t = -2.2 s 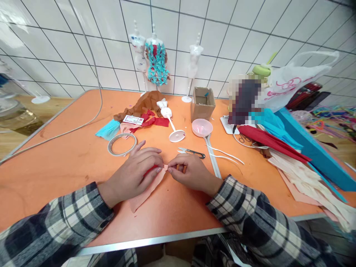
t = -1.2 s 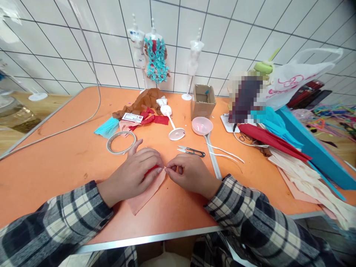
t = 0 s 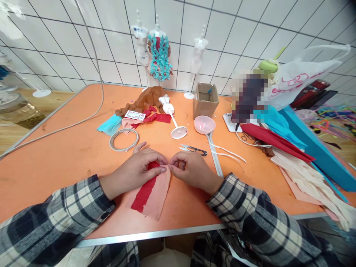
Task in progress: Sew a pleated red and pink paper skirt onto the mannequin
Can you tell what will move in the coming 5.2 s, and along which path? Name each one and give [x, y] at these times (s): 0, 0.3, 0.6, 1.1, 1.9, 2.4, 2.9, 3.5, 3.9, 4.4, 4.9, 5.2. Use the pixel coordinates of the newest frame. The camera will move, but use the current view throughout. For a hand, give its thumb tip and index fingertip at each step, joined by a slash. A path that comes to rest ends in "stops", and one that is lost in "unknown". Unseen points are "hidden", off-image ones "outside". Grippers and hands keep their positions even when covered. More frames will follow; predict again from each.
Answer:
pink and red paper skirt piece: [152, 191] [155, 190] [154, 190] [155, 189] [160, 187] [160, 186] [157, 190] [171, 182] [172, 184] [173, 183] [171, 182] [169, 183]
left hand: [165, 168]/[164, 167] [162, 169]/[165, 167] [163, 164]/[163, 165] [163, 162]/[162, 166] [157, 163]/[157, 165] [150, 162]/[148, 162] [169, 163]/[167, 164] [166, 155]/[164, 158] [167, 156]/[167, 157] [168, 156]/[167, 158] [166, 155]/[165, 157] [166, 155]/[166, 156]
right hand: [171, 168]/[172, 169] [174, 167]/[175, 168] [172, 165]/[174, 167] [173, 165]/[174, 167] [179, 165]/[179, 167] [180, 165]/[179, 167] [174, 164]/[175, 167] [172, 164]/[171, 162] [175, 160]/[172, 162] [175, 159]/[172, 159] [172, 159]/[170, 158] [171, 160]/[169, 161]

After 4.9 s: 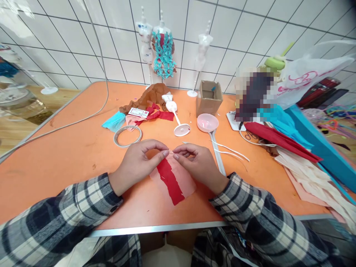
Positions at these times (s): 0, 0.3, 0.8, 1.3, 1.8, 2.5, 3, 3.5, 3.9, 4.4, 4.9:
pink and red paper skirt piece: [173, 178] [171, 179] [173, 180] [173, 178] [174, 179] [172, 173] [174, 166] [177, 157] [175, 165] [179, 177] [164, 176]
left hand: [169, 151]/[168, 153] [168, 151]/[169, 152] [171, 156]/[170, 157] [173, 155]/[172, 155] [173, 153]/[172, 155] [171, 154]/[169, 153] [167, 152]/[167, 152] [157, 142]/[155, 142] [171, 152]/[170, 149] [172, 169]/[173, 164] [163, 165]/[169, 166]
right hand: [175, 155]/[173, 154] [174, 157]/[172, 157] [174, 157]/[174, 157] [174, 156]/[173, 152] [173, 154]/[175, 154] [176, 151]/[178, 151] [183, 147]/[186, 147] [190, 141]/[193, 140] [181, 147]/[184, 146] [185, 152]/[184, 153] [185, 156]/[181, 157]

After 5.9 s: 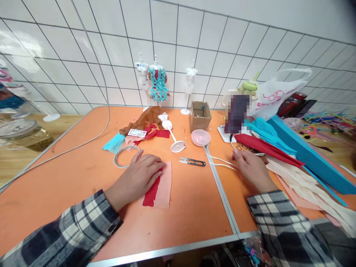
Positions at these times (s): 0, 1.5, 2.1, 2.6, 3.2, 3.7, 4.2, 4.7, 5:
short white tape strip: [224, 165] hidden hidden hidden hidden [207, 151] [208, 152] [214, 159] [214, 159]
tiny white tape piece: hidden hidden hidden hidden [152, 153] [156, 154] [159, 160] [169, 160] [170, 164]
left hand: [159, 171]/[165, 169] [162, 167]/[165, 170] [160, 169]/[160, 174] [161, 171]/[159, 177] [151, 153]/[151, 154] [154, 158]/[157, 155] [160, 160]/[160, 162] [163, 173]/[170, 161] [167, 172]/[173, 165]
right hand: [234, 152]/[233, 162] [170, 166]/[171, 168] [167, 168]/[164, 171] [167, 174]/[161, 177] [172, 166]/[165, 171] [207, 157]/[205, 151] [208, 156]/[210, 151] [175, 165]/[170, 164] [174, 165]/[170, 166]

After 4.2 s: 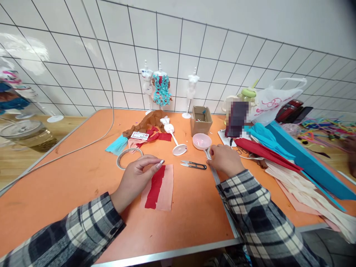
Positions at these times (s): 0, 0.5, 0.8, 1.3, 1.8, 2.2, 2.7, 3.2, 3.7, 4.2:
short white tape strip: [209, 155] [217, 161] stops
tiny white tape piece: [162, 162] [172, 162] [173, 165] [168, 167] [167, 168] [169, 170] hidden hidden hidden hidden
left hand: [163, 162]/[163, 164] [166, 174]/[173, 163] [170, 173]/[176, 167] [167, 168]/[168, 169] [169, 170]/[168, 174] [167, 174]/[168, 177] [169, 171]/[170, 174] stops
right hand: [209, 158]/[211, 154] [178, 167]/[172, 166] [177, 167]/[173, 168] [171, 172]/[166, 170] [171, 170]/[168, 169] [172, 172]/[169, 173] [177, 165]/[179, 166] [207, 120]/[205, 122] [204, 115]/[207, 117] [203, 118]/[203, 112]

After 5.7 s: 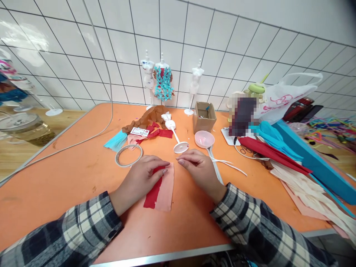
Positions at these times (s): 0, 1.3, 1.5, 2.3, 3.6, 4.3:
pink and red paper skirt piece: [159, 189] [159, 189] [159, 189] [159, 189] [155, 195] [156, 194]
left hand: [166, 168]/[170, 166] [165, 167]/[165, 170] [164, 168]/[165, 170] [167, 171]/[167, 172] [168, 173]/[167, 175] [167, 172]/[167, 171]
right hand: [179, 160]/[176, 161] [179, 167]/[173, 155] [179, 166]/[173, 156] [177, 170]/[171, 172] [183, 171]/[170, 171] [173, 174]/[174, 170]

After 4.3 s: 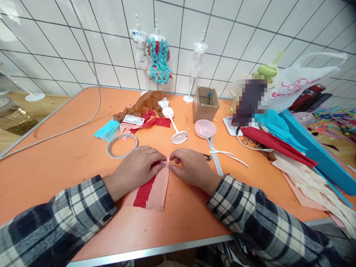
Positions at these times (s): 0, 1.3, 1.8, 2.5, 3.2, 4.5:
pink and red paper skirt piece: [151, 188] [152, 191] [153, 190] [152, 184] [161, 179] [165, 177]
left hand: [164, 164]/[164, 162] [164, 163]/[164, 164] [164, 162]/[163, 163] [163, 157]/[164, 159] [156, 155]/[155, 157] [163, 156]/[164, 156]
right hand: [170, 166]/[171, 162] [174, 162]/[174, 164] [171, 164]/[174, 165] [169, 161]/[167, 159] [177, 157]/[177, 159] [175, 157]/[175, 156]

